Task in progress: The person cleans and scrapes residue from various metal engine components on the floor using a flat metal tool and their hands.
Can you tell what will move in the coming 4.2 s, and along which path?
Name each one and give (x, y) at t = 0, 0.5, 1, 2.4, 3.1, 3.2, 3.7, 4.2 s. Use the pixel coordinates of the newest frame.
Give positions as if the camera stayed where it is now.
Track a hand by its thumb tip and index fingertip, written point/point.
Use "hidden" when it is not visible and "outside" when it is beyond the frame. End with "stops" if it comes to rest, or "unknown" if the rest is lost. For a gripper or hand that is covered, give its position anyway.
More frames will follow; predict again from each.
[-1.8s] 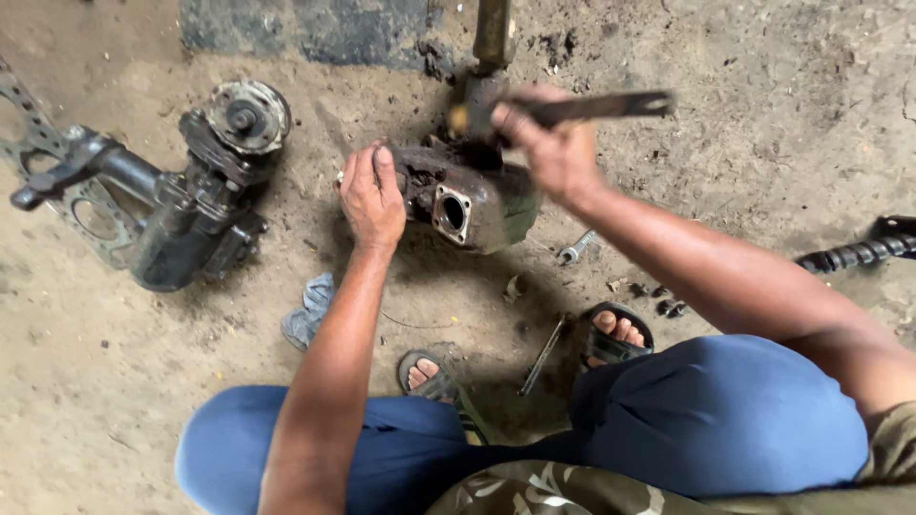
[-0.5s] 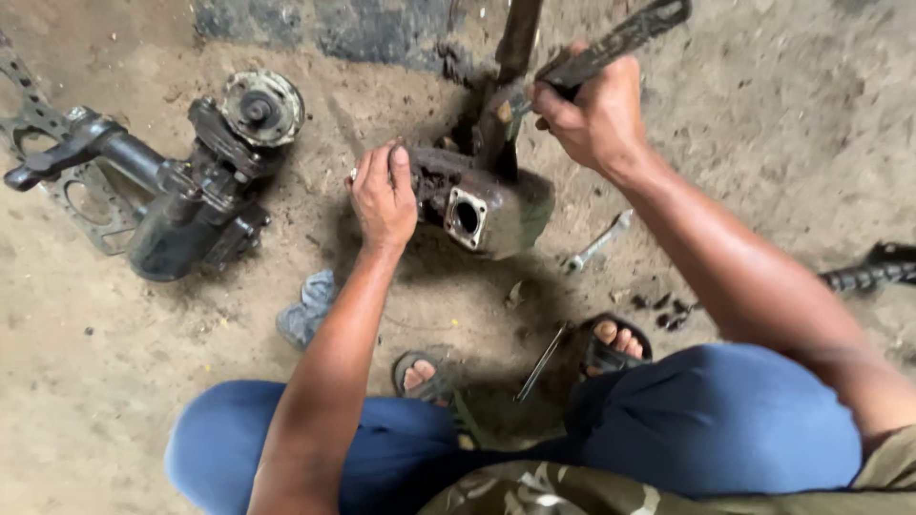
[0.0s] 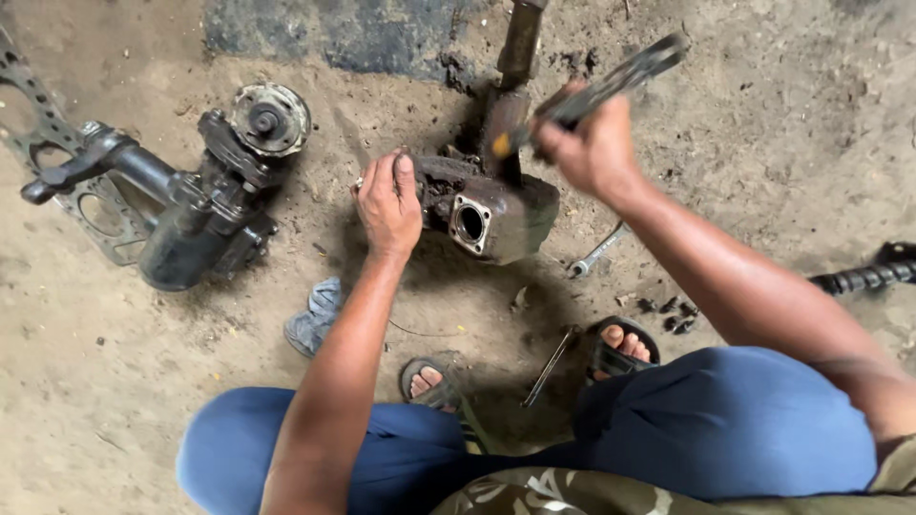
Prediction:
flat metal scraper bar with yellow tip: (588, 96) (576, 132) (568, 128) (614, 154) (555, 180) (556, 173) (526, 180) (534, 170)
right hand: (528, 125)/(530, 123) (532, 142)/(542, 144) (515, 144)/(527, 147) (568, 158)/(565, 152) (540, 173)/(543, 164) (531, 174)/(536, 164) (516, 172)/(519, 163) (504, 167)/(506, 160)

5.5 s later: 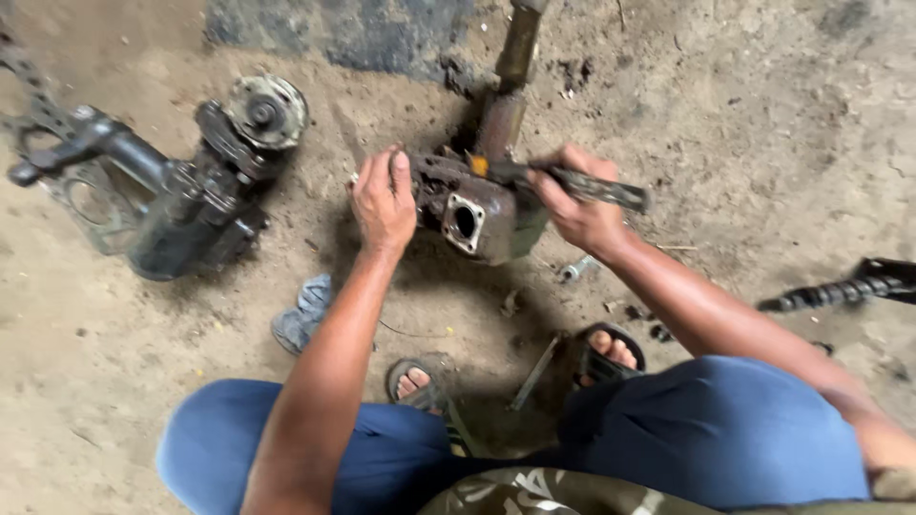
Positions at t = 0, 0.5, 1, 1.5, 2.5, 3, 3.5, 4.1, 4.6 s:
flat metal scraper bar with yellow tip: (558, 180) (597, 129) (449, 38) (518, 8) (513, 19) (502, 26) outside (493, 10) (513, 53)
rusty gearbox housing with square flange and arm: (477, 199) (479, 198) (476, 189) (473, 182) (481, 178) stops
left hand: (399, 154)/(397, 145) (401, 151)/(400, 142) (407, 153)/(402, 148) (415, 150)/(406, 141) (418, 146)/(412, 136) (421, 141)/(413, 134) (421, 142)/(412, 131) stops
right hand: (529, 172)/(535, 165) (554, 109)/(561, 107) (430, 19)/(445, 7) outside outside outside (510, 1)/outside (503, 53)/(505, 13) (509, 74)/(511, 40)

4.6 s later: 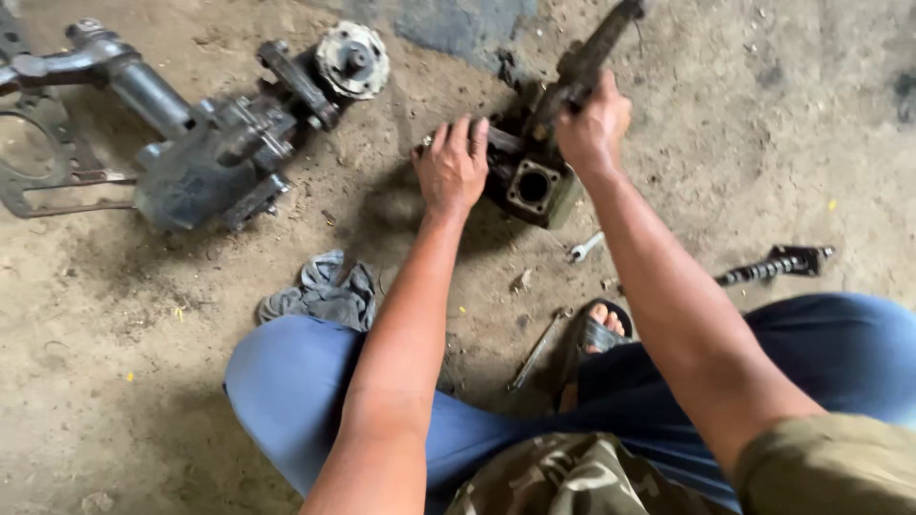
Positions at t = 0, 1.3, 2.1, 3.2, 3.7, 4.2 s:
flat metal scraper bar with yellow tip: (580, 74) (616, 92) (625, 121) (597, 105) (585, 85) (574, 93)
left hand: (485, 121)/(469, 113) (483, 118)/(471, 113) (482, 117)/(470, 110) (480, 115)/(469, 107) (474, 116)/(462, 103) (470, 111)/(448, 102)
right hand: (569, 90)/(582, 63) (564, 116)/(574, 110) (571, 124)/(575, 118) (546, 114)/(554, 110) (537, 94)/(544, 91) (532, 115)/(528, 105)

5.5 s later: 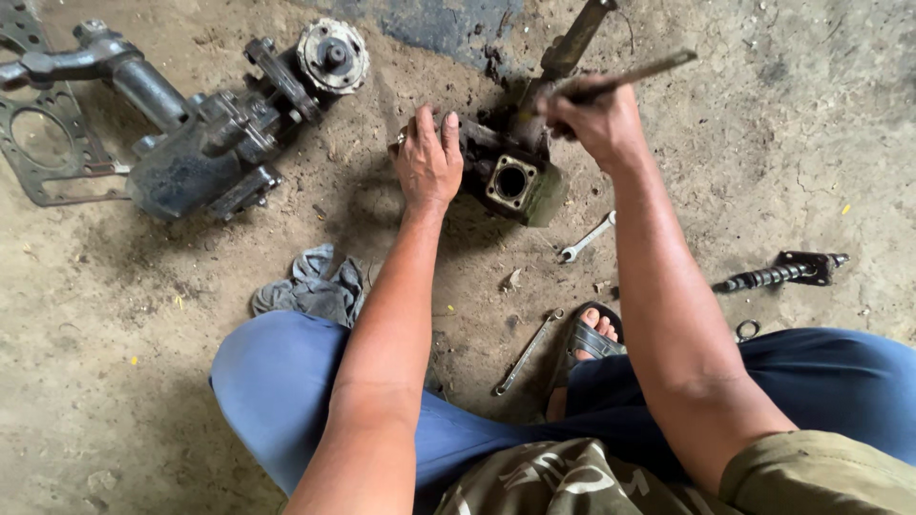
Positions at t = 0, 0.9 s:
flat metal scraper bar with yellow tip: (608, 83) (654, 80)
right hand: (545, 105)/(546, 107) (612, 82)/(620, 81)

